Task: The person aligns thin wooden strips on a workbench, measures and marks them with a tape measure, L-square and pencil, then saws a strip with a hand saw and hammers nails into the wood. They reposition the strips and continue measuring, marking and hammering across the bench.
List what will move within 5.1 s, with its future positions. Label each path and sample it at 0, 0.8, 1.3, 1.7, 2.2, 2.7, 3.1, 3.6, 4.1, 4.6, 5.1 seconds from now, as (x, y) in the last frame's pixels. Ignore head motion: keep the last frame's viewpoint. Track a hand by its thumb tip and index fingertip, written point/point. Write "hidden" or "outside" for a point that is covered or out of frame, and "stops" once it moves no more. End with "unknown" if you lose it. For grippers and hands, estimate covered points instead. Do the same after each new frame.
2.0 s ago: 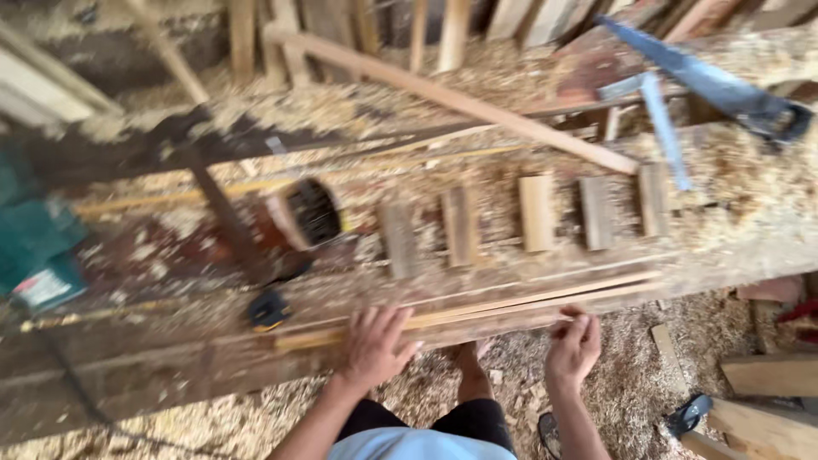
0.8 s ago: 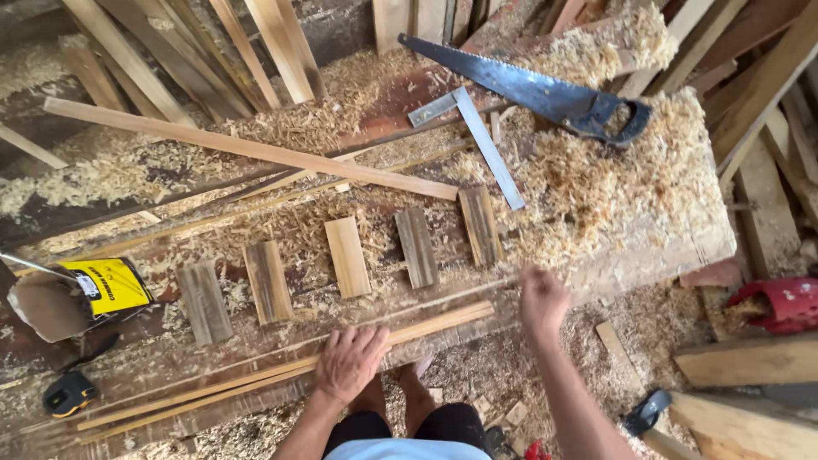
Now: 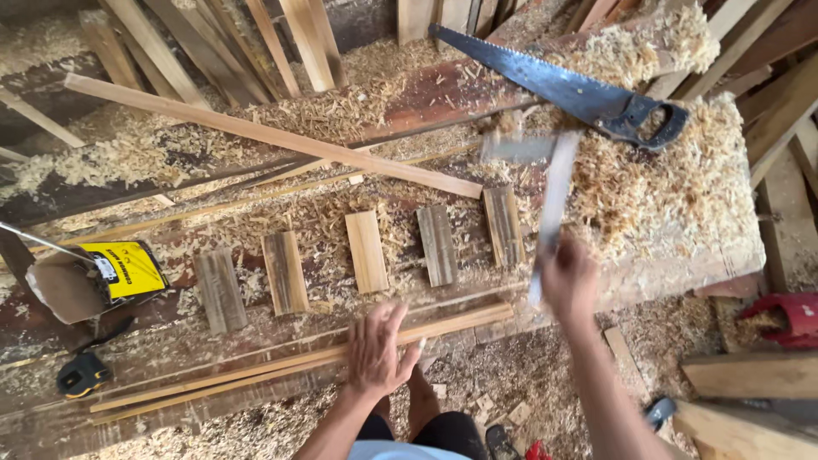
metal L-square: (556, 192) (473, 361) (473, 362) (469, 359) (406, 375) (404, 382) (404, 381) (404, 383) (358, 385) (321, 399) (330, 400)
yellow pencil: hidden hidden (489, 334) (506, 363) (476, 375) (463, 369) (446, 366) (434, 365) (437, 371) (385, 370) (380, 366)
left hand: (420, 341)/(401, 302) (454, 318)/(428, 306) (456, 321)/(428, 310) (450, 318)/(426, 301) (393, 332)/(376, 315) (394, 338)/(377, 326) (396, 340)/(376, 324) (397, 342)/(378, 325) (350, 345)/(335, 334) (319, 356)/(307, 344) (331, 360)/(314, 337)
right hand: (546, 241)/(545, 248) (507, 368)/(494, 359) (481, 331)/(479, 327) (499, 357)/(495, 355) (467, 360)/(463, 347) (455, 359)/(452, 346) (439, 359)/(435, 346) (422, 356)/(418, 347) (423, 358)/(422, 344) (373, 360)/(370, 347) (368, 352)/(368, 338)

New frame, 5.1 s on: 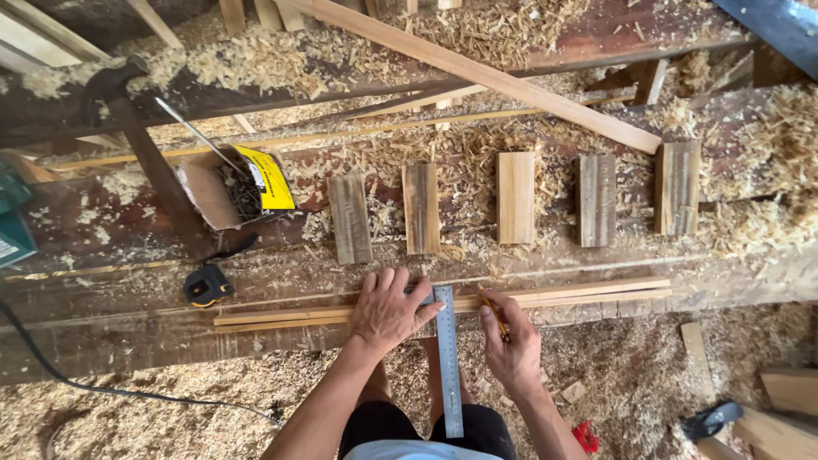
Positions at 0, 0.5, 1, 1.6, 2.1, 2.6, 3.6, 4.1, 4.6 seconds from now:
metal L-square: (449, 350) (450, 350) (422, 343) (385, 355) (388, 356) (394, 352) (362, 343) (359, 342) (365, 346)
yellow pencil: (498, 323) (482, 336) (484, 322) (494, 326) hidden hidden (673, 308) stops
left hand: (440, 309)/(419, 284) (441, 304)/(422, 282) (412, 297)/(397, 282) (380, 308)/(368, 288) (382, 309)/(367, 291) (388, 302)/(374, 285) (352, 307)/(340, 283) stops
right hand: (487, 307)/(486, 293) (474, 326)/(469, 319) (468, 308)/(468, 295) (481, 307)/(482, 296) (442, 323)/(437, 312) (413, 323)/(411, 314) (643, 283)/(670, 280) stops

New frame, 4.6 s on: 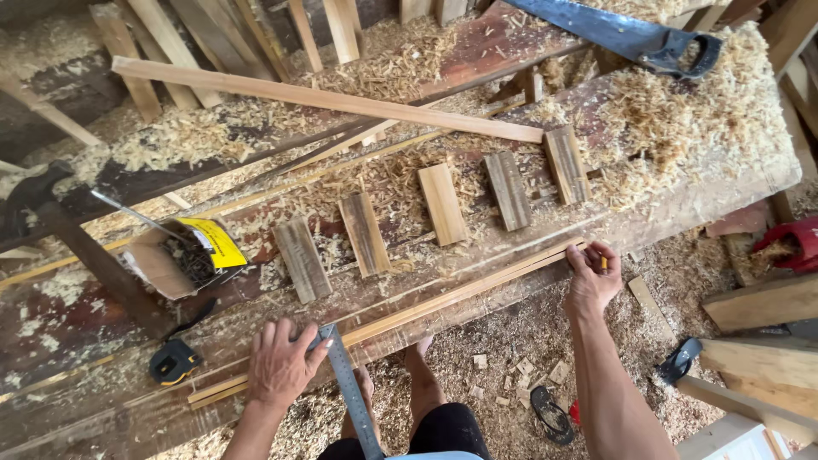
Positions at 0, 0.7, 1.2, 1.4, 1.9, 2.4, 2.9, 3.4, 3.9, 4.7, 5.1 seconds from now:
metal L-square: (348, 381) (347, 386) (342, 390) (341, 393) (329, 399) (230, 443) (220, 448) (225, 444) (226, 445) (370, 322) (629, 194)
yellow pencil: (603, 263) (605, 269) (385, 340) (397, 350) (378, 328) (392, 319) (396, 317) (390, 317) hidden hidden hidden
thin wooden strip: (396, 318) (403, 316) (403, 316) (403, 316) (412, 312) (423, 307) (424, 305) (420, 306) (402, 311) stops
thin wooden strip: (399, 325) (403, 323) (403, 323) (403, 323) (413, 320) (424, 314) (427, 312) (424, 313) (405, 319) stops
left hand: (328, 348)/(311, 328) (339, 341)/(321, 325) (350, 335)/(332, 322) (352, 334)/(338, 316) (351, 328)/(338, 310) (259, 363)/(248, 344) (263, 365)/(246, 344) (266, 361)/(246, 349) (264, 360)/(246, 349) (302, 299)/(303, 297) (406, 233)/(409, 233)
right hand: (573, 246)/(594, 240) (593, 243)/(593, 247) (375, 334)/(372, 333) (390, 347)/(388, 353) (371, 331)/(370, 322) (384, 323)/(385, 318) (389, 323)/(389, 318) (384, 324)/(384, 309) (296, 391)/(296, 393) (395, 314)/(400, 294) (581, 212)/(601, 206)

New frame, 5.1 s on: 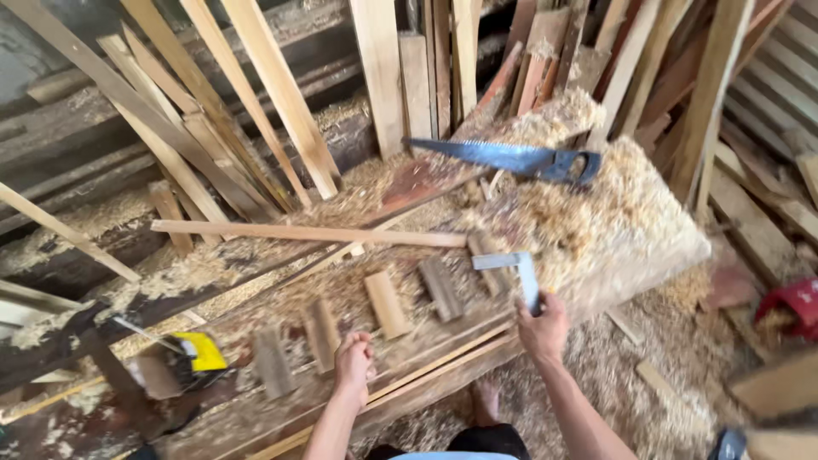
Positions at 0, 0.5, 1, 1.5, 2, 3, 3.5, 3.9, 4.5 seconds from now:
metal L-square: (528, 281) (569, 253) (560, 276) stops
pale wooden block: (386, 304) (386, 304) (386, 304) (386, 304) (386, 304) (386, 304) (385, 298) (387, 302) (426, 380)
thin wooden strip: (383, 391) (383, 391) (383, 391) (383, 391) (383, 391) (383, 391) (365, 406) (365, 406) (361, 397)
left hand: (368, 332)/(371, 331) (421, 330)/(423, 316) (382, 312)/(369, 308) (217, 359)/(214, 351) (208, 361)/(211, 359) (214, 337)/(212, 334) (359, 405)/(359, 398) (368, 411)/(366, 398) (384, 393)/(381, 394)
right hand: (517, 299)/(535, 292) (534, 293)/(537, 275) (391, 336)/(393, 333) (353, 350)/(356, 348) (389, 332)/(389, 330) (426, 333)/(428, 330) (380, 315)/(405, 299) (392, 320)/(410, 300) (433, 385)/(453, 367)

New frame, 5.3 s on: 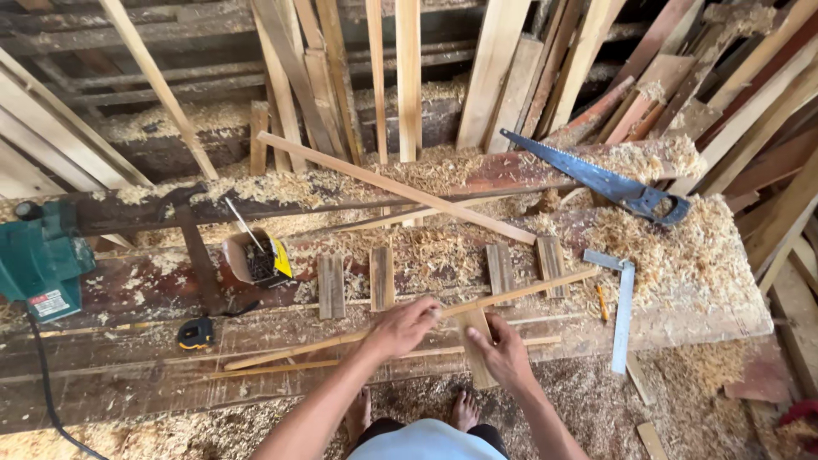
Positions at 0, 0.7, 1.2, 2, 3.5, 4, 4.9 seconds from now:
claw hammer: (197, 253) (197, 253) (197, 253) (197, 253) (197, 253) (197, 253) (236, 231)
pale wooden block: (477, 348) (476, 337) (471, 337) (482, 323) hidden hidden hidden
thin wooden strip: (415, 318) (419, 308) (405, 311) (398, 306) (395, 320) (295, 398) (301, 370)
left hand: (437, 314)/(439, 314) (460, 305)/(459, 306) (460, 305)/(460, 304) (467, 293)/(464, 297) (459, 320)/(452, 316) (339, 389)/(334, 375) (367, 356)/(364, 354)
right hand: (470, 330)/(477, 318) (474, 318)/(481, 303) (468, 319)/(469, 306) (477, 309)/(474, 297) (457, 289)/(452, 278) (208, 303)/(219, 284) (314, 319)/(304, 288)

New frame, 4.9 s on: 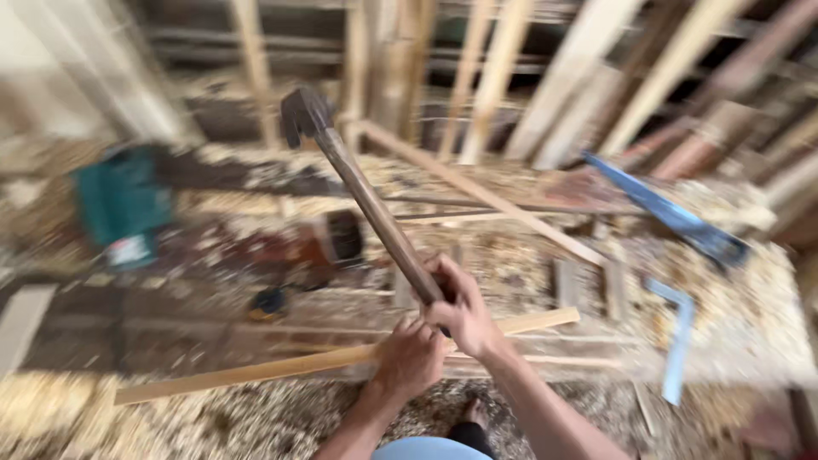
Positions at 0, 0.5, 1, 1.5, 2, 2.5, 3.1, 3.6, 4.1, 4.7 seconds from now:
claw hammer: (371, 211) (631, 277) (577, 277) (587, 279) (595, 280) (599, 284) (606, 286) (610, 287) (667, 375) (635, 401)
thin wooden strip: (364, 354) (475, 324) stops
left hand: (440, 351)/(436, 349) (544, 331)/(544, 323) (545, 337)/(544, 328) (537, 273)/(554, 280) (563, 285)/(557, 271) (554, 305)/(557, 303) (547, 322)/(550, 319) (544, 328)/(550, 325) (545, 322)/(550, 328) (544, 320)/(551, 326)
right hand: (426, 309)/(419, 276) (599, 331)/(606, 331) (560, 331)/(565, 324) (562, 322)/(572, 319) (566, 325)/(571, 321) (567, 322)/(571, 321) (574, 320)/(573, 318) (575, 324)/(581, 322) (645, 406)/(642, 388) (624, 439)/(626, 398)

